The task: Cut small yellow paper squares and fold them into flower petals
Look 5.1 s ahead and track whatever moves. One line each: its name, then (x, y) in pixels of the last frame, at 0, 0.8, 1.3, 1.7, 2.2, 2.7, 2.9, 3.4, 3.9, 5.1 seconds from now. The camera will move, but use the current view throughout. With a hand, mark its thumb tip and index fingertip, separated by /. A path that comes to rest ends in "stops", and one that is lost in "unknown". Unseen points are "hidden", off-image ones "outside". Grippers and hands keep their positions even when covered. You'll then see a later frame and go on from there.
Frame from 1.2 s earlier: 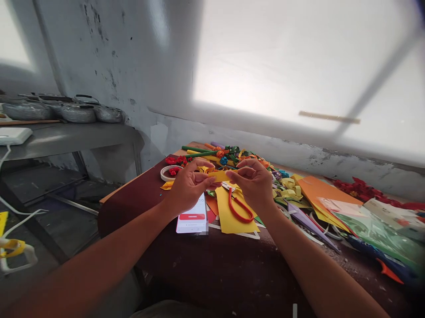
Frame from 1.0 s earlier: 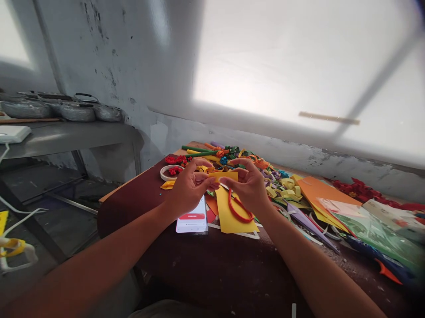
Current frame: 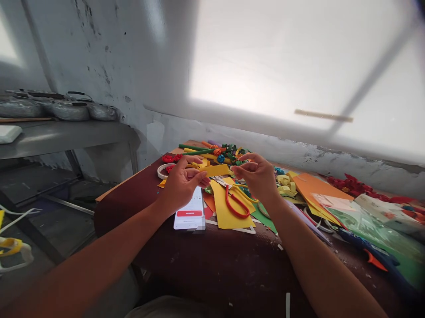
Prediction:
small yellow paper square: (216, 170) (215, 171) (209, 165) (207, 165) (208, 164) (209, 165) (208, 165) (210, 169) stops
left hand: (212, 173)/(201, 166) (211, 173)/(205, 164) (213, 182)/(212, 177) (216, 182)/(209, 177) (217, 180)/(207, 178) (216, 179)/(203, 169) (213, 176)/(196, 149) unknown
right hand: (228, 169)/(238, 162) (218, 177)/(222, 176) (219, 179)/(210, 169) (214, 180)/(215, 180) (209, 182)/(216, 180) (211, 179)/(224, 167) (212, 179)/(222, 163) (212, 182)/(222, 163) (212, 182)/(219, 163) (213, 183)/(218, 164)

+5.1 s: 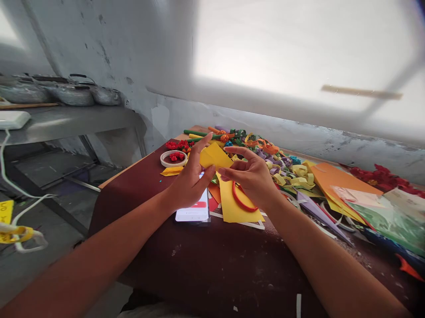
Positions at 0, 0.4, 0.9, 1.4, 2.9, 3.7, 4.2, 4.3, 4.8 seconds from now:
small yellow paper square: (215, 157) (214, 159) (233, 140) (247, 132) (254, 133) (257, 132) (254, 133) (255, 135) (250, 138)
left hand: (218, 170)/(213, 134) (218, 172)/(209, 131) (223, 163)/(218, 150) (251, 146)/(233, 157) (251, 149)/(245, 164) (256, 151)/(252, 160) (250, 144)/(245, 161) (250, 146)/(245, 158) (248, 144)/(237, 163)
right hand: (218, 175)/(224, 152) (219, 174)/(226, 152) (236, 158)/(248, 137) (248, 164)/(245, 150) (252, 148)/(269, 137) (255, 147)/(271, 126) (249, 151)/(262, 130) (249, 152)/(261, 130) (246, 156)/(257, 130)

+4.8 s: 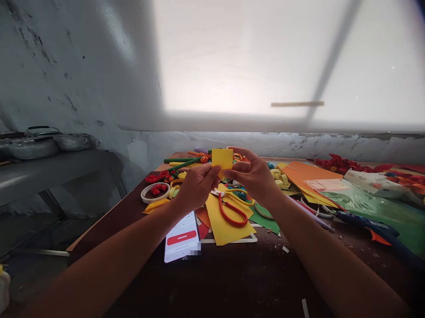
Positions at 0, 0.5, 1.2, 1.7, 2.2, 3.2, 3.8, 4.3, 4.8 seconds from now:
small yellow paper square: (222, 159) (222, 159) (225, 158) (224, 165) (218, 168) (216, 169) (219, 165) stops
left hand: (221, 165)/(217, 183) (224, 168)/(223, 181) (231, 172)/(226, 184) (222, 165)/(216, 181) (214, 163)/(204, 174) (217, 173)/(219, 147) (222, 177)/(217, 146) (222, 174)/(214, 145) (221, 172)/(214, 145)
right hand: (221, 176)/(227, 150) (223, 175)/(227, 151) (224, 173)/(230, 152) (226, 167)/(228, 154) (228, 178)/(218, 176) (217, 186)/(221, 178) (221, 176)/(227, 157) stops

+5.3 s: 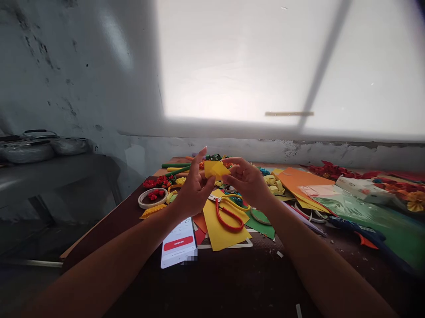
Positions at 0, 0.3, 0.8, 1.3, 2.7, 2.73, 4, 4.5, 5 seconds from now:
small yellow paper square: (216, 170) (217, 164) (216, 165) (220, 167) (218, 168) (217, 168) (222, 166) (221, 165) (226, 177)
left hand: (218, 177)/(207, 150) (222, 174)/(218, 178) (220, 171)/(216, 183) (222, 174)/(217, 183) (218, 170)/(214, 182) (218, 170)/(214, 182) (226, 178)/(223, 185) (225, 180)/(221, 185) (223, 185)/(222, 192)
right hand: (219, 179)/(221, 164) (220, 176)/(224, 161) (217, 180)/(224, 159) (218, 177)/(225, 160) (220, 185)/(212, 184) (220, 185)/(213, 184) (221, 176)/(229, 171) (220, 177)/(236, 169) (226, 170)/(231, 163)

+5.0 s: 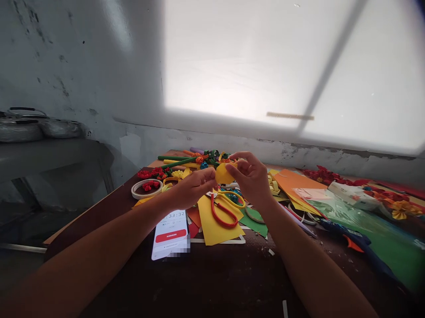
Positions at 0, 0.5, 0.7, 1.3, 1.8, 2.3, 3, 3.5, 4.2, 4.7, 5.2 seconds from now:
small yellow paper square: (224, 173) (220, 164) (220, 162) (219, 162) (220, 163) (218, 165) (222, 176) (216, 172) (216, 174) (216, 171) (218, 170)
left hand: (221, 181)/(219, 188) (220, 176)/(217, 175) (219, 173)/(215, 173) (222, 173)/(212, 171) (223, 173)/(206, 160) (218, 170)/(208, 156) (221, 181)/(223, 162) (214, 170)/(211, 171) (222, 186)/(214, 179) (221, 179)/(212, 179) (223, 176)/(211, 176)
right hand: (226, 165)/(231, 160) (226, 167)/(227, 163) (221, 174)/(226, 170) (219, 173)/(227, 171) (222, 170)/(236, 165) (217, 173)/(224, 161) (218, 173)/(219, 168) (214, 185)/(215, 176) (218, 180)/(219, 180) (220, 175)/(219, 175) (219, 174)/(224, 176)

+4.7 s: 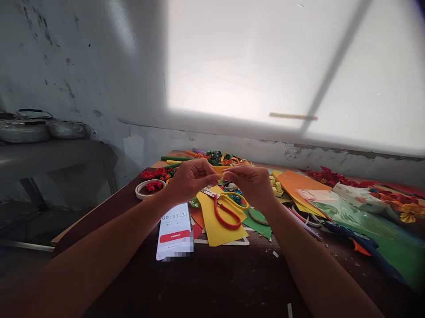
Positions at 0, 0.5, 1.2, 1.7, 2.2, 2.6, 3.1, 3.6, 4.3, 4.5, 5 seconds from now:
small yellow paper square: (220, 171) (222, 171) (223, 172) (223, 173) (222, 168) (221, 168) (222, 171) (223, 170) (226, 166) (224, 170) (224, 175)
left hand: (225, 180)/(216, 179) (227, 177)/(215, 177) (226, 174)/(220, 173) (225, 174)/(219, 172) (226, 175)/(214, 174) (226, 177)/(215, 176) (224, 179)/(221, 175) (222, 171)/(220, 168) (225, 173)/(217, 171) (228, 179)/(219, 172) (230, 180)/(226, 180)
right hand: (223, 176)/(222, 175) (222, 175)/(228, 177) (222, 175)/(229, 176) (222, 177)/(226, 177) (223, 173)/(229, 174) (222, 173)/(226, 174) (225, 174)/(225, 172) (224, 172)/(229, 171) (227, 169)/(232, 160) (226, 169)/(229, 167) (225, 170)/(229, 172)

